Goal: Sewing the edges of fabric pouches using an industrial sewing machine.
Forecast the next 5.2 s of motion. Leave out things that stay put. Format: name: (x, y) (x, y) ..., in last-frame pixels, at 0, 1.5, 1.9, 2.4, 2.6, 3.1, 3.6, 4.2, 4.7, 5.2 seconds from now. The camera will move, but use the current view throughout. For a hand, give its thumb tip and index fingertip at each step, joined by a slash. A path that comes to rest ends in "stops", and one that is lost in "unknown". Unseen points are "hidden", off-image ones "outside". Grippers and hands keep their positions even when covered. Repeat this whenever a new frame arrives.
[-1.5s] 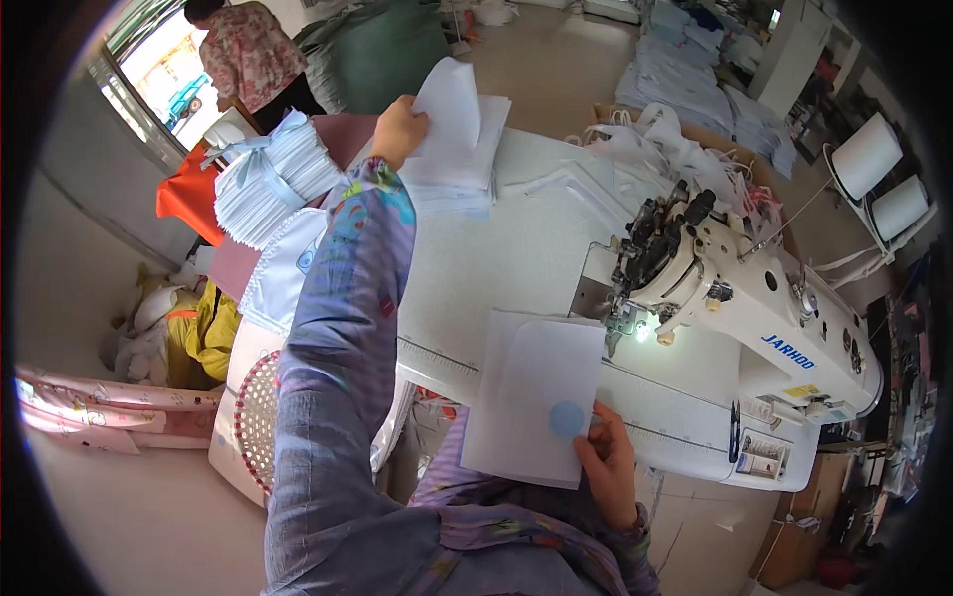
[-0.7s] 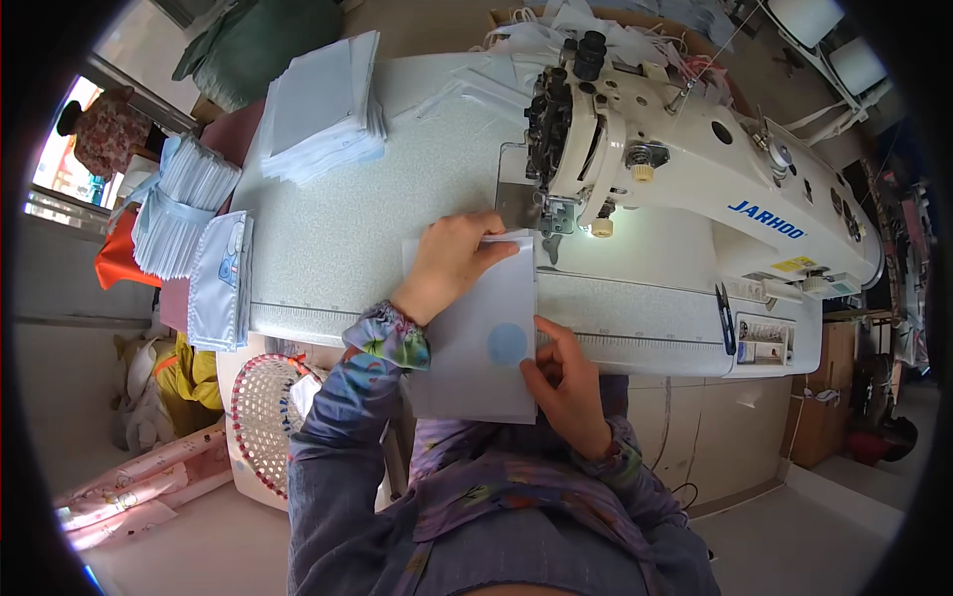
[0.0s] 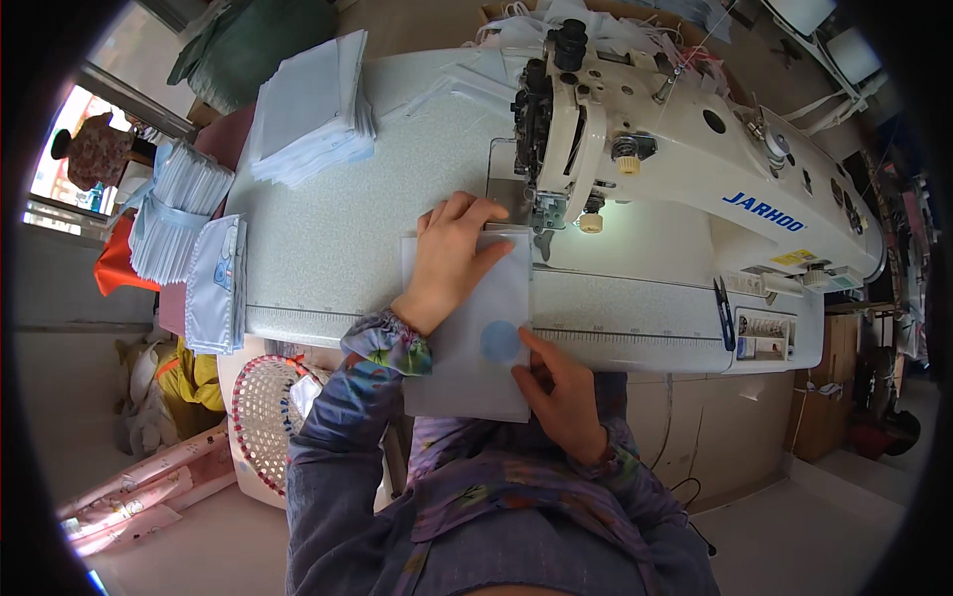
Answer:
pale blue fabric pouch with blue dot: (469, 325) (479, 287) (479, 284) (477, 285) (479, 286) (479, 245) (475, 178) (470, 145) (459, 265) (457, 223)
left hand: (504, 246)/(502, 232) (504, 376)/(528, 344) (494, 375)/(526, 349) (493, 380)/(523, 357) (500, 386)/(526, 366) (501, 343)/(528, 322) (499, 260)/(525, 247) (502, 193)/(516, 186) (509, 276)/(523, 241) (491, 264)/(520, 251)
right hand: (515, 373)/(519, 331) (570, 342)/(566, 304) (612, 170)/(612, 159) (645, 211)/(641, 194) (584, 257)/(560, 227) (576, 262)/(543, 231) (577, 264)/(545, 234) (575, 265)/(542, 235) (576, 273)/(545, 242) (573, 274)/(542, 247)

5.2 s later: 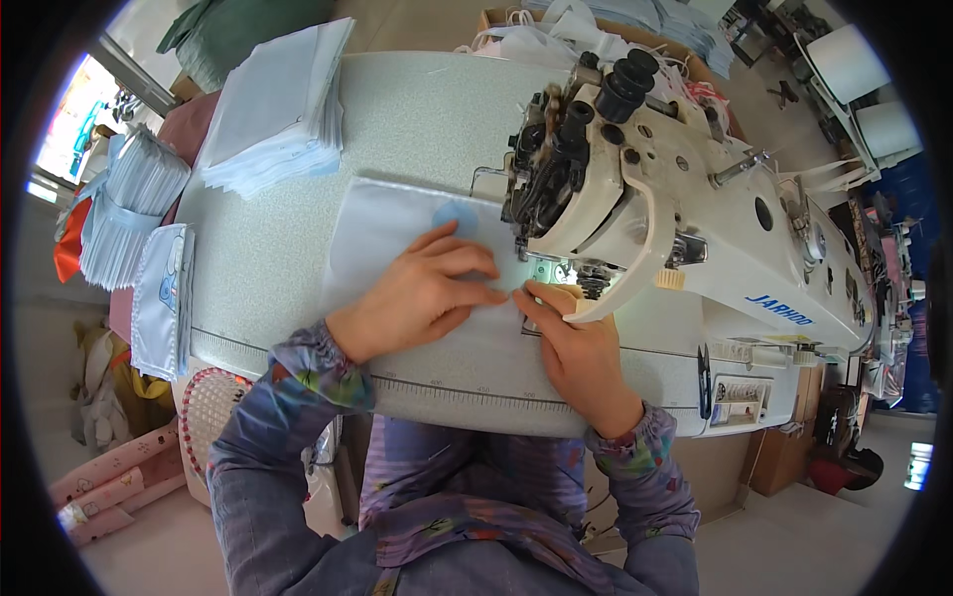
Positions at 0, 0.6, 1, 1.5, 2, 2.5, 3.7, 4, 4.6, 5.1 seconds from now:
pale blue fabric pouch with blue dot: (429, 261) (433, 210) (418, 240) (466, 336) (463, 303) (467, 283) (428, 241) (425, 224) (429, 184) (422, 225)
left hand: (463, 311)/(497, 301) (466, 246)/(501, 254) (464, 273)/(504, 256) (516, 351)/(516, 292) (382, 334)/(406, 300) (417, 363)/(446, 356) (474, 310)/(506, 294) (468, 291)/(501, 277) (366, 193)/(378, 166) (351, 278)/(360, 249)
right hand: (552, 330)/(521, 299) (555, 322)/(527, 287) (557, 322)/(531, 288) (561, 318)/(532, 286) (529, 324)/(522, 283) (508, 346)/(518, 289) (545, 315)/(523, 281) (553, 317)/(523, 282) (556, 316)/(529, 282) (565, 299)/(544, 273)

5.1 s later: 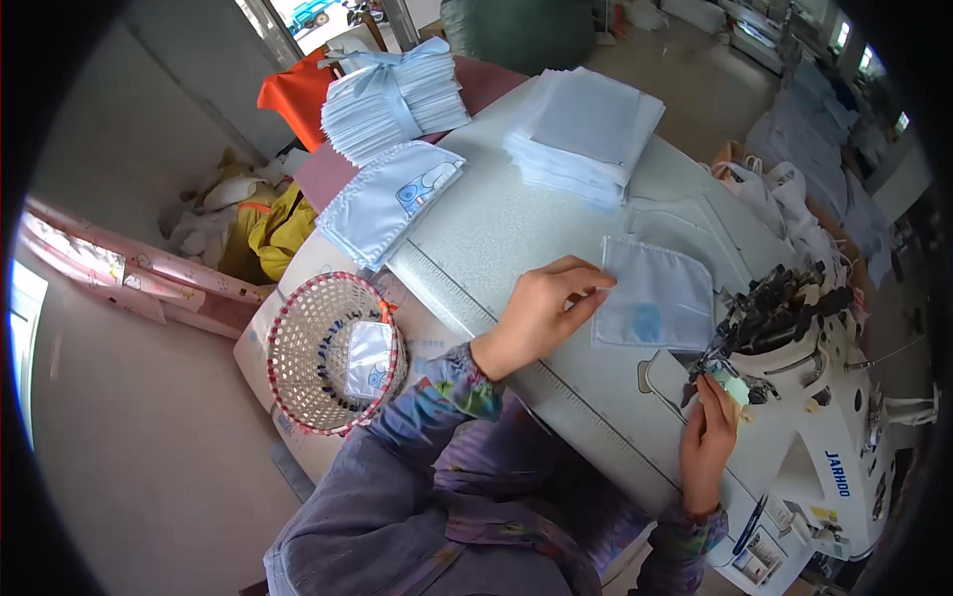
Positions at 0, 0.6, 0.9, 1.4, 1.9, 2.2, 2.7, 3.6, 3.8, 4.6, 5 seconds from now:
pale blue fabric pouch with blue dot: (655, 295) (378, 195) (381, 185) stops
plain pale blue fabric pouch: (588, 118) (588, 118) (588, 118) (595, 115) (610, 386) (600, 396) (602, 391) (610, 404) (606, 403) (623, 393) (626, 384)
left hand: (588, 298)/(610, 283) (334, 222)/(324, 214) (568, 172)/(585, 135) (587, 150)/(586, 139) (582, 449)/(607, 428) (624, 346)/(626, 326) (663, 356)/(650, 332) (662, 363)/(665, 345) (666, 361)/(660, 345) (664, 383)/(687, 359) (633, 404)/(645, 395)
right hand: (704, 405)/(703, 378) (702, 404)/(704, 378) (693, 408)/(699, 382) (506, 449)/(517, 393) (625, 438)/(647, 405) (617, 441)/(646, 410) (606, 437)/(649, 405) (603, 453)/(642, 421) (603, 454)/(641, 422) (620, 438)/(657, 408) (606, 469)/(650, 433)

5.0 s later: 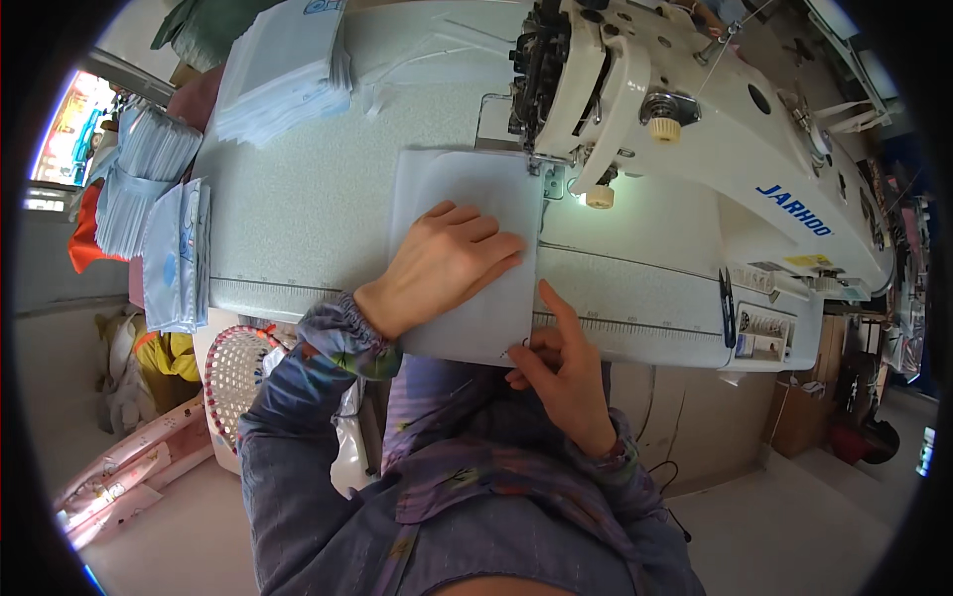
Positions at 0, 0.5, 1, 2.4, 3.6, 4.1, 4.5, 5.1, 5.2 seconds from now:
plain pale blue fabric pouch: (465, 256) (462, 255) (466, 253) (461, 251) (460, 250) (462, 207) (463, 153) (459, 112) (460, 112)
left hand: (497, 268)/(502, 250) (475, 372)/(506, 319) (474, 369)/(508, 337) (464, 352)/(492, 325) (466, 361)/(498, 334) (476, 320)/(507, 294) (477, 260)/(510, 237) (479, 200)/(515, 184) (481, 195)/(516, 181)
right hand: (514, 350)/(539, 284) (518, 360)/(534, 295) (516, 364)/(537, 300) (509, 361)/(529, 310) (547, 262)/(552, 220) (532, 254)/(539, 203) (538, 252)/(539, 205) stops

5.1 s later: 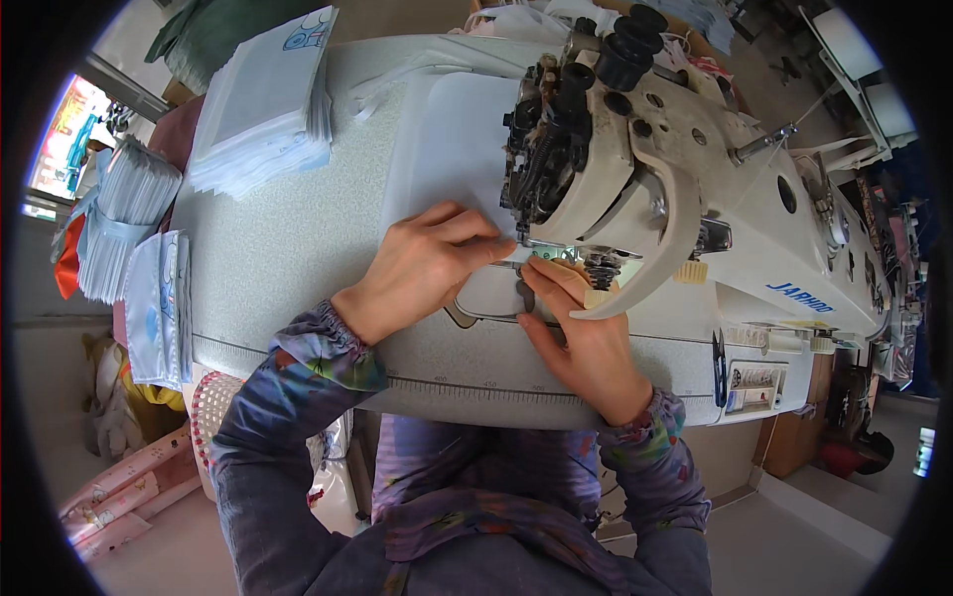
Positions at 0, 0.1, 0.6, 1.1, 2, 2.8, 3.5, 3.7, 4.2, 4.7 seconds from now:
plain pale blue fabric pouch: (447, 167) (448, 167) (428, 185) (422, 288) (424, 202) (461, 326) (460, 288) (465, 288) (465, 242) (452, 192)
left hand: (467, 265)/(506, 248) (470, 260)/(507, 246) (473, 261)/(495, 227) (475, 338)/(501, 318) (469, 238)/(503, 247) (497, 343)/(509, 288) (413, 340)/(426, 300) (381, 371)/(422, 336) (432, 336)/(457, 320) (442, 278)/(477, 273)
right hand: (530, 322)/(530, 274) (531, 322)/(530, 274) (545, 311)/(538, 272) (550, 324)/(528, 296) (551, 310)/(529, 277) (521, 312)/(519, 270) (527, 332)/(527, 287) (513, 331)/(521, 276) stops

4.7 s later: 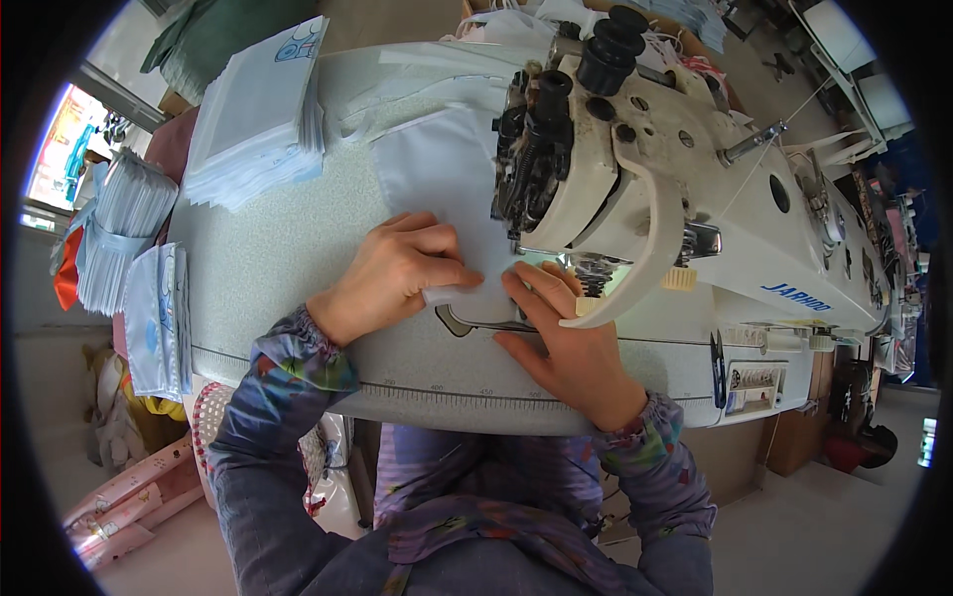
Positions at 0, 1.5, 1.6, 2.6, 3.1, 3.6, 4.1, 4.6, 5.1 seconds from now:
plain pale blue fabric pouch: (444, 201) (414, 185) (415, 179) (143, 323) stops
pale blue fabric pouch with cartoon print: (262, 86) (262, 86) (262, 86) (262, 86) (268, 94) (282, 209) (432, 371) (437, 373) (441, 374)
left hand: (437, 286)/(471, 281) (446, 240)/(471, 226) (382, 201)/(401, 178) (157, 352)/(137, 351) (278, 158)/(280, 118) (313, 291)/(315, 263) (446, 284)/(432, 262) (480, 269)/(460, 263) (489, 304)/(498, 276)
right hand: (508, 339)/(510, 281) (549, 309)/(530, 274) (557, 307)/(535, 272) (563, 284)/(548, 259) (561, 289)/(546, 263) (530, 363)/(520, 322) (494, 397)/(501, 344) stops

